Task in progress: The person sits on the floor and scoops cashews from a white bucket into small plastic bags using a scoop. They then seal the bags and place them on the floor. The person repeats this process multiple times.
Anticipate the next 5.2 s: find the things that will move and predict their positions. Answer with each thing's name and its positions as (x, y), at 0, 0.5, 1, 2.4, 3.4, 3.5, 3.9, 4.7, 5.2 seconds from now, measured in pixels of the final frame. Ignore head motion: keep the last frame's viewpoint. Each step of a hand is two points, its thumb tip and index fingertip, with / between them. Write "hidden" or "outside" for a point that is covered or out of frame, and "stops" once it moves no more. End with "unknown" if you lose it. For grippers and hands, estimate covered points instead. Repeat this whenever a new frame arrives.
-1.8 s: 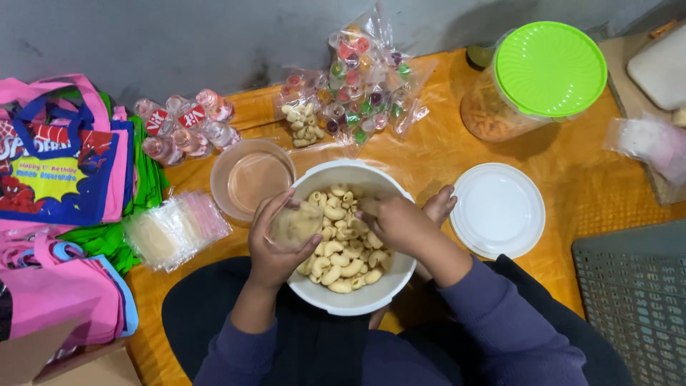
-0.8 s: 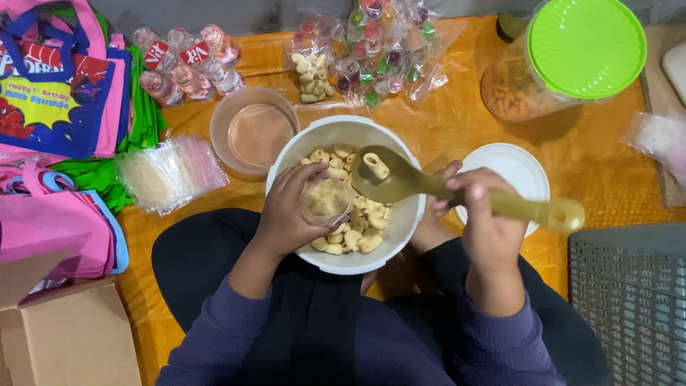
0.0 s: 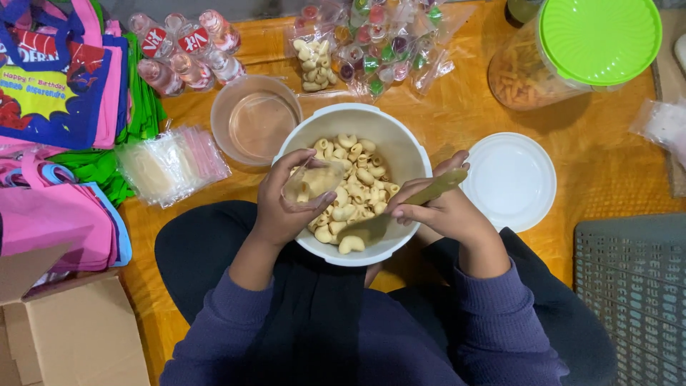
olive green plastic scoop: (405, 205) (425, 192) (455, 197) (437, 197) (459, 177) (461, 188) (442, 205) (397, 197) (423, 215)
small clear plastic bag: (313, 183) (315, 185) (322, 182) (312, 183) (311, 183) (313, 183) (309, 181) (294, 183) (309, 184)
left hand: (336, 194)/(313, 152) (337, 195)/(312, 149) (339, 200)/(315, 146) (334, 195)/(310, 146) (334, 199)/(307, 146) (336, 200)/(309, 146) (329, 192)/(309, 153) (321, 197)/(286, 148) (332, 202)/(303, 149)
right hand: (389, 210)/(390, 212) (431, 165)/(422, 175) (452, 204)/(427, 183) (430, 205)/(413, 179) (474, 155)/(445, 169) (472, 181)/(443, 181) (422, 205)/(417, 191) (401, 177)/(398, 184) (415, 225)/(413, 205)

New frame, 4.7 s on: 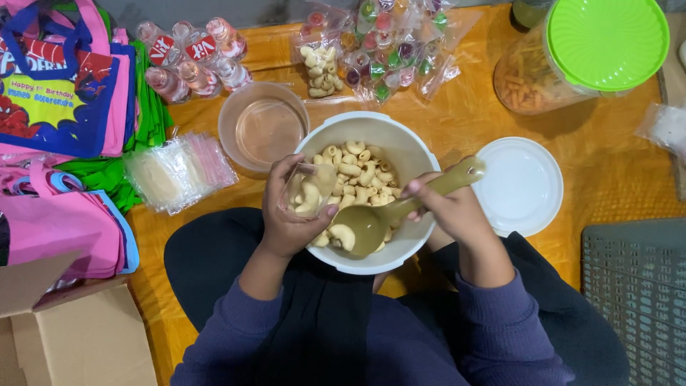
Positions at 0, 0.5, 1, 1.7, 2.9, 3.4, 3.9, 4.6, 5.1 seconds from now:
olive green plastic scoop: (409, 204) (445, 226) (378, 210) (452, 190) (374, 220) (410, 204) (434, 228) (382, 227) (389, 216)
small clear plastic bag: (308, 191) (323, 192) (306, 187) (311, 192) (313, 191) (312, 191) (325, 196) (316, 191) (311, 190)
left hand: (335, 205)/(299, 156) (346, 210)/(317, 157) (315, 192)/(296, 163) (334, 207)/(297, 158) (318, 187)/(313, 173) (331, 201)/(305, 164) (344, 206)/(322, 159) (331, 190)/(322, 174) (331, 196)/(299, 163)
right hand: (413, 183)/(409, 191) (438, 236)/(434, 215) (365, 205)/(361, 204) (460, 162)/(450, 175) (361, 219)/(362, 217) (410, 191)/(411, 198) (439, 246)/(443, 233) (372, 231)/(374, 230) (388, 201)/(382, 214)

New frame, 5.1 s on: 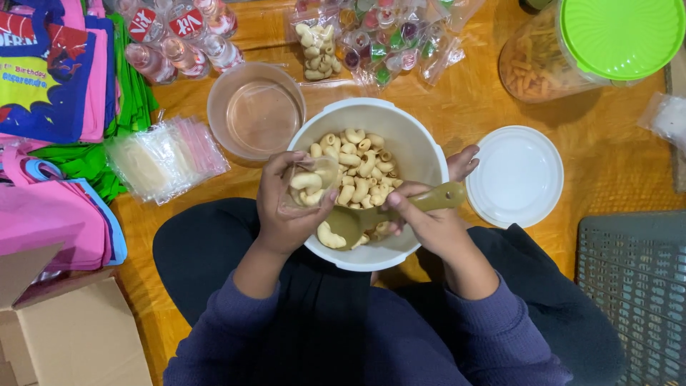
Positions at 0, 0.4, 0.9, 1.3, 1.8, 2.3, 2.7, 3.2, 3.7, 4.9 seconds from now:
olive green plastic scoop: (392, 211) (475, 206) (458, 220) (377, 231) (379, 230) (372, 233) (405, 210) (482, 207) (425, 212) (459, 191)
small clear plastic bag: (311, 184) (320, 188) (324, 180) (316, 188) (310, 186) (316, 185) (317, 184) (324, 187) (322, 189) (315, 187)
left hand: (332, 191)/(298, 156) (343, 198)/(313, 152) (337, 192)/(319, 157) (319, 190)/(309, 156) (334, 199)/(293, 144) (336, 199)/(299, 141) (336, 197)/(301, 143) (342, 201)/(313, 147) (330, 185)/(335, 173) (339, 199)/(304, 147)
right hand: (392, 196)/(384, 209) (509, 191)/(482, 201) (444, 233)/(440, 219) (359, 235)/(364, 242) (369, 237)/(371, 238) (360, 241)/(356, 237) (408, 190)/(399, 208) (520, 201)/(475, 208) (410, 214)/(416, 202) (480, 171)/(462, 182)

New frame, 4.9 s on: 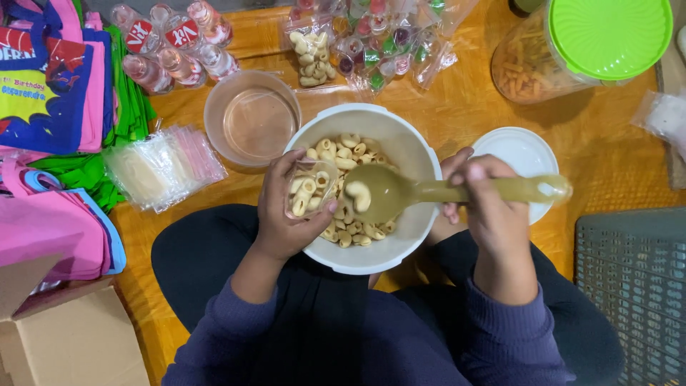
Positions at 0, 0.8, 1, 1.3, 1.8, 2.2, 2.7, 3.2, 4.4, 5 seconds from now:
olive green plastic scoop: (452, 191) (354, 231) (377, 216) (369, 223) (425, 199) (426, 227) (425, 218) (375, 213) (409, 195) (341, 244)
small clear plastic bag: (311, 190) (311, 191) (309, 191) (309, 189) (315, 192) (318, 194) (318, 195) (310, 192) (320, 189) (351, 199)
left hand: (334, 201)/(298, 150) (308, 184)/(312, 163) (314, 187)/(313, 166) (324, 194)/(305, 161) (336, 196)/(310, 162) (351, 215)/(317, 158) (318, 188)/(323, 173) (314, 191)/(306, 164) (345, 209)/(308, 152) (332, 243)/(338, 147)
right hand: (472, 171)/(455, 182) (340, 237)/(347, 238) (357, 219)/(363, 220) (354, 230)/(355, 229) (449, 170)/(431, 188) (430, 252)/(423, 229) (402, 221)/(399, 215) (359, 213)/(357, 215) (395, 197)/(392, 191) (352, 214)/(356, 173)

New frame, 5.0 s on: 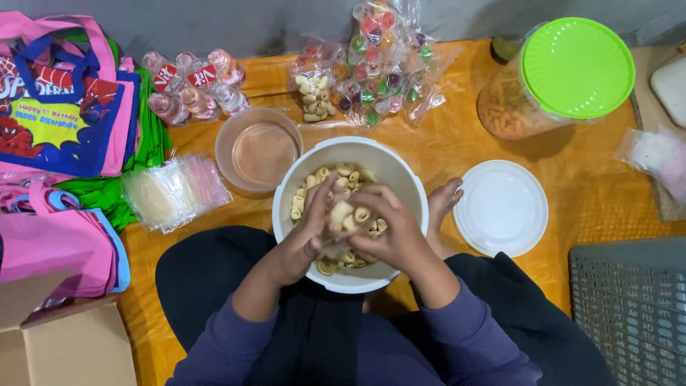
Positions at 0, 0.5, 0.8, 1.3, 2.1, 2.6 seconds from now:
left hand: (323, 252)/(333, 172) (352, 255)/(350, 201) (358, 247)/(347, 199) (354, 246)/(344, 185) (354, 240)/(354, 201) (350, 234)/(352, 201)
right hand: (345, 232)/(349, 196) (365, 212)/(371, 186) (360, 210)/(361, 186) (360, 206)/(363, 183) (362, 212)/(352, 203) (381, 199)/(387, 172)

